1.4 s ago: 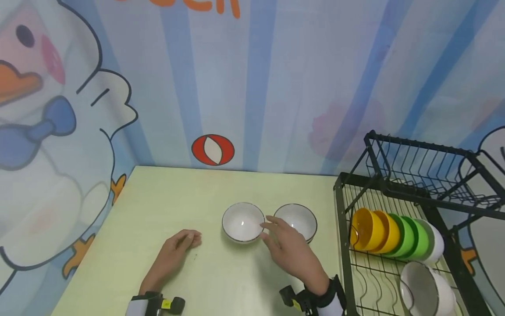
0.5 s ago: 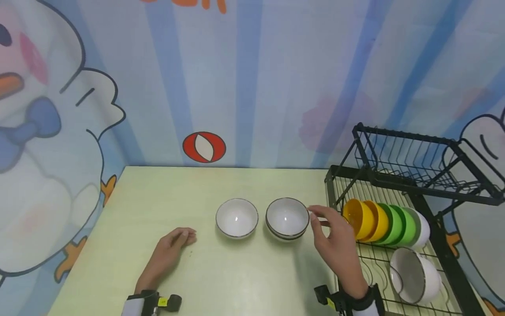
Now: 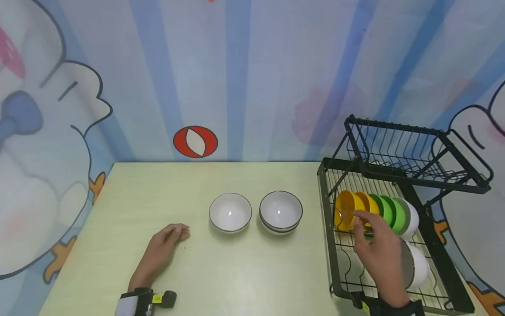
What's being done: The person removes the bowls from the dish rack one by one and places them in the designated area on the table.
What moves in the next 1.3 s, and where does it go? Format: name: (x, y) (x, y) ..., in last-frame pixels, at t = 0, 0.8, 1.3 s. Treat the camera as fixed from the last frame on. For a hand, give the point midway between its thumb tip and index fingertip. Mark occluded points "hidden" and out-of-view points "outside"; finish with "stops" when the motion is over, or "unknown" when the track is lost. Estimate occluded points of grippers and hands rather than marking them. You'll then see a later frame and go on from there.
white ceramic bowl with patterned rim: (413, 266) (400, 259) (400, 258)
right hand: (346, 212) (397, 242) (398, 247)

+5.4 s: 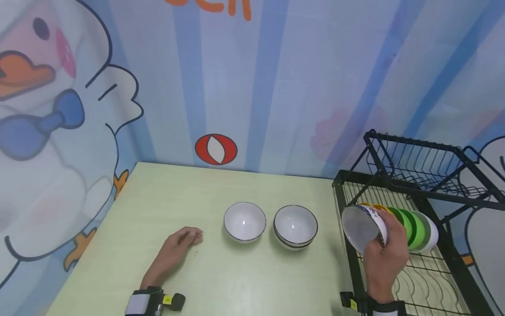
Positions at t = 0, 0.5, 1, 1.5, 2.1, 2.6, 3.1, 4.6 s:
white ceramic bowl with patterned rim: (364, 228) (352, 218) (331, 213) (308, 210) (265, 206) (251, 208) (247, 213) (245, 216)
left hand: (202, 225) (202, 225) (202, 224) (201, 224) (202, 225) (198, 221) (188, 219) (171, 221)
right hand: (370, 219) (359, 209) (341, 198) (319, 195) (280, 192) (267, 196) (262, 199) (257, 207)

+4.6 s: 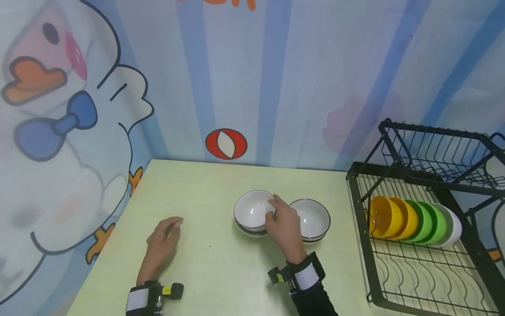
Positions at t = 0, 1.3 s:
right hand: (268, 202) (315, 201)

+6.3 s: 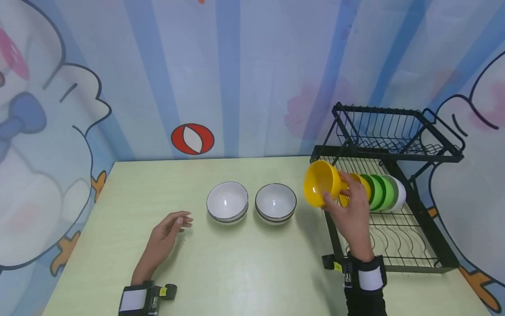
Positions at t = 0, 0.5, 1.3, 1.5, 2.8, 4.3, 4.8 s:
yellow plastic bowl: (322, 184) (311, 190) (303, 218) (297, 227) (282, 253) stops
right hand: (326, 181) (323, 185) (312, 202) (305, 210) (291, 237) (318, 207) (334, 194)

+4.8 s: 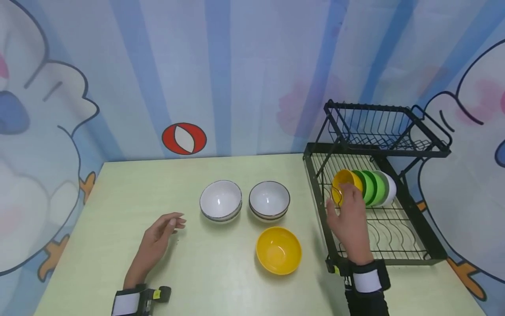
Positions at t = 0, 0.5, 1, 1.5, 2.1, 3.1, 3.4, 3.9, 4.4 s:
right hand: (327, 191) (334, 182) (336, 182) (339, 179) (338, 174) (337, 176) stops

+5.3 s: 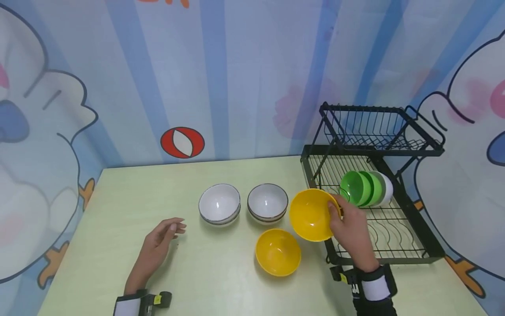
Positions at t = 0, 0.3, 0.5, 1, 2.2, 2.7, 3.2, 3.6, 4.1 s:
yellow plastic bowl: (314, 215) (303, 230) (299, 238) (284, 250) (281, 245) stops
green plastic bowl: (354, 189) (354, 189) (354, 189) (354, 189) (351, 185) (347, 187) (304, 194) (228, 263) (220, 262)
right hand: (322, 198) (309, 209) (302, 220) (292, 235) (352, 175) (350, 177) (318, 186) (248, 237) (243, 241)

